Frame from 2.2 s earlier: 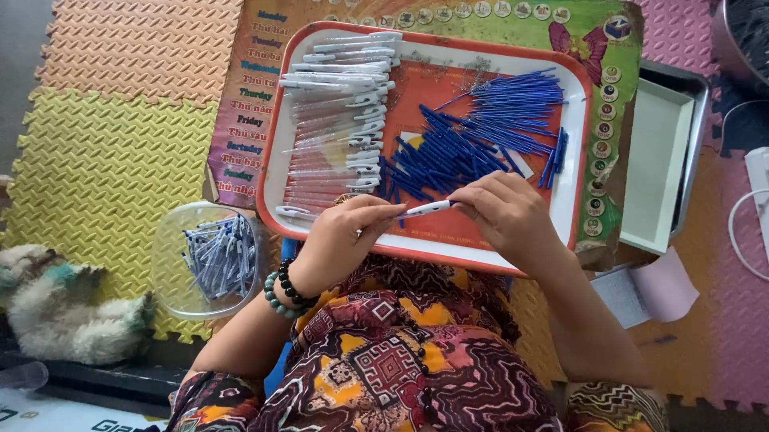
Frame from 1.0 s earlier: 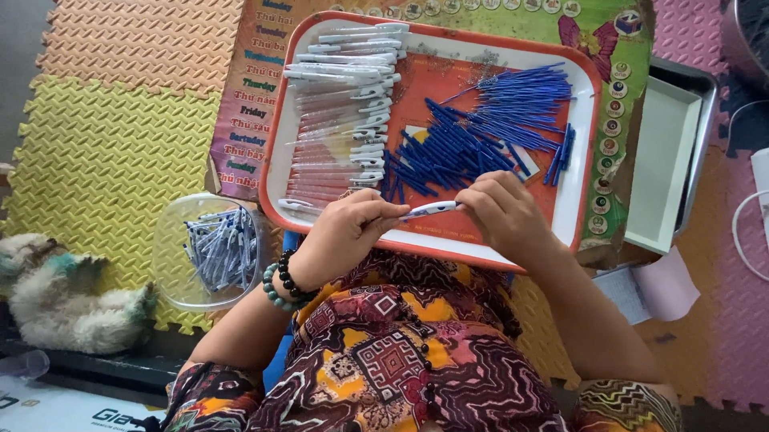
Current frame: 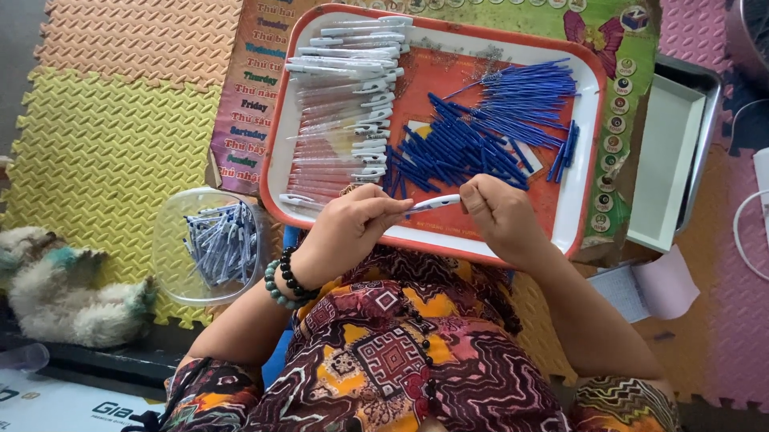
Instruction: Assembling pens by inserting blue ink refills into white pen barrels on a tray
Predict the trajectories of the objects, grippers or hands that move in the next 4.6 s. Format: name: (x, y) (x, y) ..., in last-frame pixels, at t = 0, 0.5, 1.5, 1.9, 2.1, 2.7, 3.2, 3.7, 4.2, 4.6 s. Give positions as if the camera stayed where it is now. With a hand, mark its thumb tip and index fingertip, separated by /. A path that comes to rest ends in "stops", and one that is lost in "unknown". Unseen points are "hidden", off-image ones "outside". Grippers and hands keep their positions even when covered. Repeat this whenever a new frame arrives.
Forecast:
white pen with blue insert: (425, 205) (426, 205) (424, 195) (426, 199) (427, 199) (430, 198) (383, 189) (220, 232) hidden hidden
left hand: (401, 213)/(406, 209) (399, 213)/(407, 206) (395, 207)/(408, 198) (399, 206)/(409, 199) (401, 206)/(410, 200) (406, 206)/(414, 201) (350, 208)/(367, 180) (218, 259)/(218, 248) (319, 141)/(324, 138) (323, 145)/(330, 136)
right hand: (468, 185)/(467, 209) (466, 188)/(464, 202) (466, 184)/(461, 193) (462, 189)/(466, 200) (465, 186)/(467, 203) (471, 179)/(466, 206) (476, 182)/(474, 196) (465, 122)/(470, 119) (472, 132)/(472, 121) (480, 159)/(482, 148)

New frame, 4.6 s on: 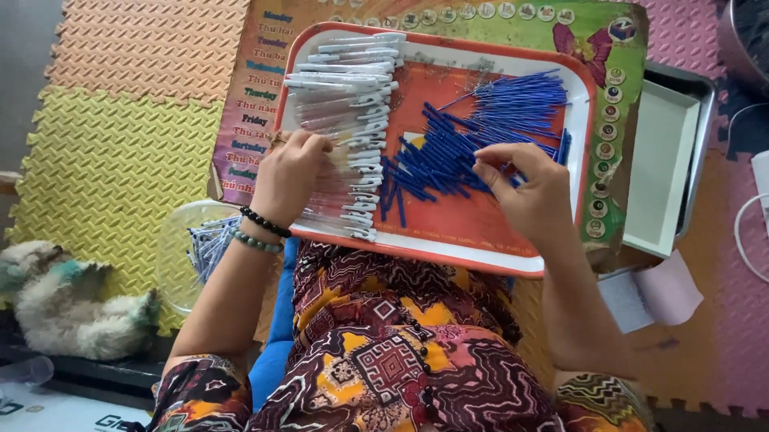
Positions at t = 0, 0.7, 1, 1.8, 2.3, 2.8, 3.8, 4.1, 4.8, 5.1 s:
white pen barrel: (340, 143) (403, 197) (397, 196) (393, 185) (395, 187) (414, 201) (413, 201) (412, 200) (420, 210) (421, 204)
thin blue ink refill: hidden hidden hidden (497, 146) (472, 168) hidden hidden hidden hidden hidden
blue pen plunger: hidden hidden hidden hidden hidden hidden (484, 172) (463, 181) (460, 200) (455, 197)
left hand: (322, 156)/(329, 147) (395, 206)/(405, 188) (391, 206)/(399, 186) (390, 195)/(396, 174) (389, 198)/(399, 177) (406, 210)/(420, 191) (406, 213)/(414, 188) (403, 212)/(413, 187) (412, 221)/(424, 203) (405, 212)/(418, 199)
right hand: (475, 167)/(476, 157) (437, 185)/(443, 176) (488, 168)/(480, 159) (530, 149)/(529, 145) (518, 163)/(512, 162) (466, 182)/(451, 176) (481, 178)/(478, 166) (474, 189)/(469, 178) (464, 205)/(461, 196) (457, 199)/(455, 192)

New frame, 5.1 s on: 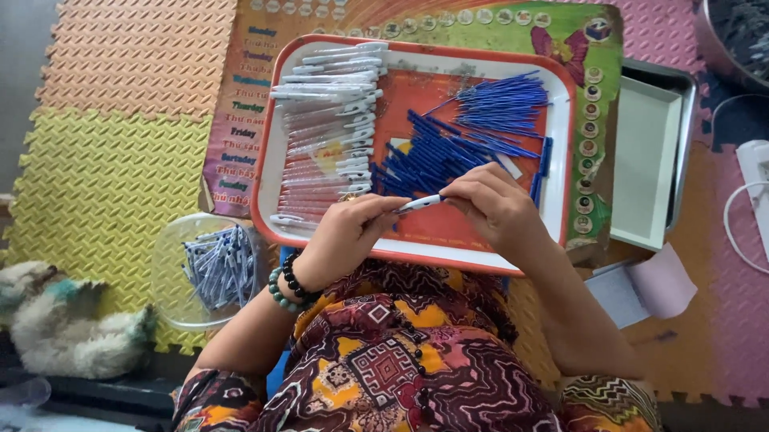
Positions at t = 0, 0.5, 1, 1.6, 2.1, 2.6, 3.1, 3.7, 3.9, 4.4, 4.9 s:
white pen barrel: (408, 206) (408, 205) (179, 220) hidden hidden hidden hidden hidden hidden hidden hidden
white pen barrel: hidden hidden hidden hidden (334, 144) (382, 165) (400, 181) (405, 186) (401, 186) (386, 186) (388, 186)
thin blue ink refill: hidden hidden hidden hidden hidden hidden hidden hidden hidden (495, 147) (461, 161)
left hand: (393, 215)/(406, 201) (392, 214)/(403, 198) (179, 229)/(177, 224) (217, 154)/(217, 136) (326, 152)/(326, 143) (367, 190)/(374, 164) (386, 207)/(394, 180) (390, 210)/(399, 184) (387, 211)/(394, 184) (374, 203)/(380, 181) (375, 200)/(384, 182)
right hand: (444, 200)/(441, 193) (443, 194)/(442, 190) (503, 156)/(508, 155) (445, 131)/(455, 127) (453, 137)/(454, 130) (453, 130)/(454, 125) (433, 136)/(438, 122) (426, 158)/(424, 147) (436, 168)/(430, 144) (521, 160)/(522, 157) (492, 161)/(493, 158)

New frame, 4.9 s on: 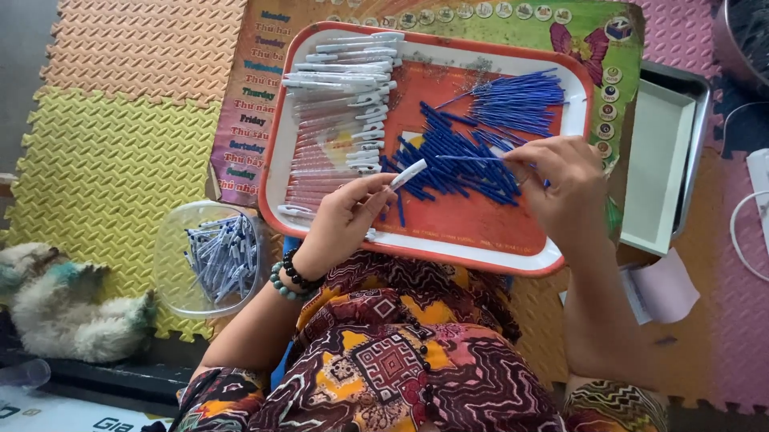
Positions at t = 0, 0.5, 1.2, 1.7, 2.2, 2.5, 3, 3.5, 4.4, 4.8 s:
white pen barrel: (398, 181) (408, 197) (393, 184) (399, 186) (411, 194) (411, 194) (405, 192) (410, 199) (415, 202) (419, 202)
blue pen plunger: hidden hidden (472, 169) (488, 159) (448, 173) (446, 175) (454, 173) (453, 182) hidden hidden
left hand: (384, 195)/(394, 177) (393, 208)/(408, 191) (382, 202)/(394, 181) (387, 204)/(399, 185) (401, 213)/(414, 192) (400, 212)/(413, 193) (392, 207)/(404, 186) (389, 209)/(406, 194) (393, 209)/(409, 196) (396, 211)/(410, 197)
right hand: (505, 160)/(505, 157) (511, 150)/(500, 150) (477, 172)/(478, 167) (493, 162)/(493, 155) (457, 182)/(458, 171) (457, 183)/(459, 170) (480, 174)/(475, 165) (473, 173)/(464, 169) (448, 190)/(450, 186) (448, 186)/(456, 192)

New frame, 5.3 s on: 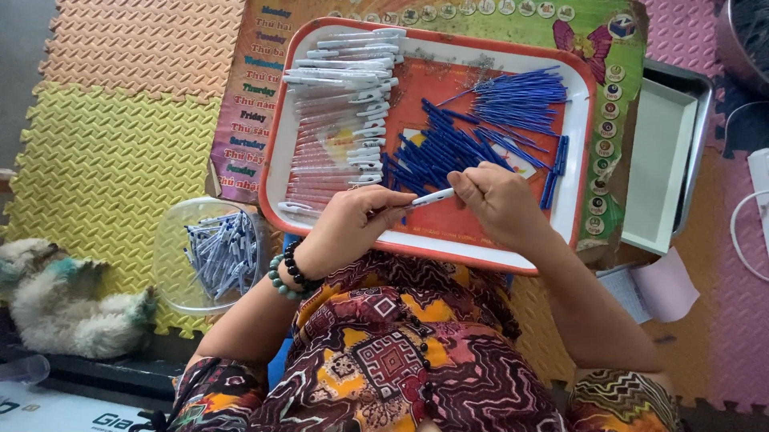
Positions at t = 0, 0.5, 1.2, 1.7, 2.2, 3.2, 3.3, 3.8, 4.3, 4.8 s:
white pen barrel: (422, 200) (193, 204) hidden hidden hidden hidden hidden hidden hidden hidden
white pen barrel: hidden hidden hidden (341, 85) (378, 153) (374, 166) (380, 168) (377, 166) (375, 168) (382, 172)
thin blue ink refill: hidden hidden hidden hidden hidden (520, 139) (518, 144) (471, 159) (471, 164) (442, 167)
left hand: (398, 209)/(414, 196) (193, 216)/(192, 209) (259, 106)/(267, 97) (318, 101)/(333, 78) (367, 148)/(353, 132) (357, 163)/(366, 164) (362, 164)/(374, 165) (360, 162)/(367, 164) (361, 161)/(366, 164) (364, 168)/(380, 167)
right hand: (453, 173)/(462, 202) (511, 135)/(514, 132) (422, 78)/(409, 77) (442, 100)/(431, 79) (444, 173)/(451, 161) (541, 147)/(542, 140) (539, 156)/(545, 150) (508, 161)/(509, 160) (509, 162)/(510, 159) (459, 174)/(461, 158)

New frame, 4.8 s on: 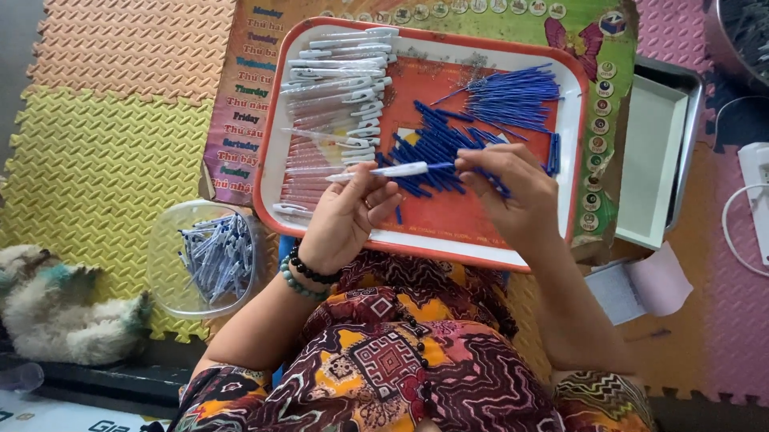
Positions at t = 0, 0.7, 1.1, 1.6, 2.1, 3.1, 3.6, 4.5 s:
white pen barrel: (377, 173) (364, 167) (358, 172) (366, 179) (370, 184) (380, 185) stops
blue pen plunger: hidden (450, 175) (446, 173) (433, 179) (431, 187) (440, 189) (442, 189) (446, 190)
left hand: (359, 169)/(375, 168) (347, 165)/(361, 161) (344, 168)/(355, 165) (357, 172)/(364, 171) (366, 175)/(369, 180) (376, 174)/(381, 178) (382, 183)/(386, 181) (381, 183)/(388, 177)
right hand: (454, 174)/(455, 158) (453, 179)/(456, 171) (453, 179)/(454, 171) (447, 185)/(444, 177) (442, 188)/(438, 181) (438, 192)/(436, 186) (452, 180)/(444, 212) (449, 190)/(441, 176)

